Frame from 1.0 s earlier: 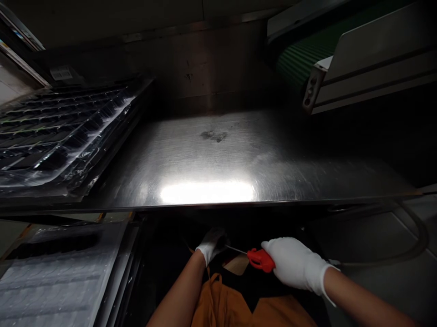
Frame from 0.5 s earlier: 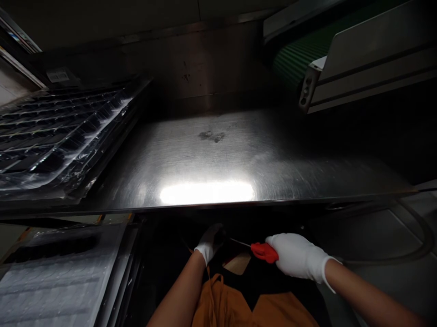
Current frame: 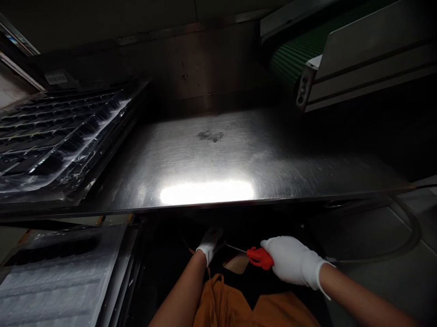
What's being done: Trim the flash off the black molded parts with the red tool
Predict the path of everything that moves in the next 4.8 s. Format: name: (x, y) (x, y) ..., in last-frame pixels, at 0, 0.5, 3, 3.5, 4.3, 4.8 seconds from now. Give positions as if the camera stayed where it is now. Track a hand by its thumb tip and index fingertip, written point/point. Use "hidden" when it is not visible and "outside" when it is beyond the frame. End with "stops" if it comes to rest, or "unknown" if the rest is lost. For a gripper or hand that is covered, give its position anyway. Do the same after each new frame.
red tool with thin metal tip: (259, 258) (263, 252) (257, 254) (263, 243) (275, 246) (272, 247)
small black molded part: (220, 242) (223, 239) (216, 239) (225, 236) (223, 232) (223, 231)
left hand: (223, 230)/(220, 231) (226, 234)/(222, 231) (220, 227)/(218, 225) (232, 237)/(228, 229) (228, 235)/(227, 222) (227, 234)/(226, 222)
right hand: (276, 262)/(269, 260) (280, 261)/(273, 259) (275, 265)/(268, 262) (279, 253)/(273, 251) (296, 256)/(284, 254) (295, 260)/(285, 258)

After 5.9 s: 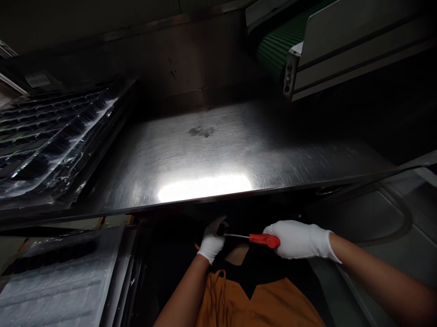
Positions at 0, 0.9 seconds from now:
left hand: (224, 229)/(227, 217) (220, 221)/(217, 217)

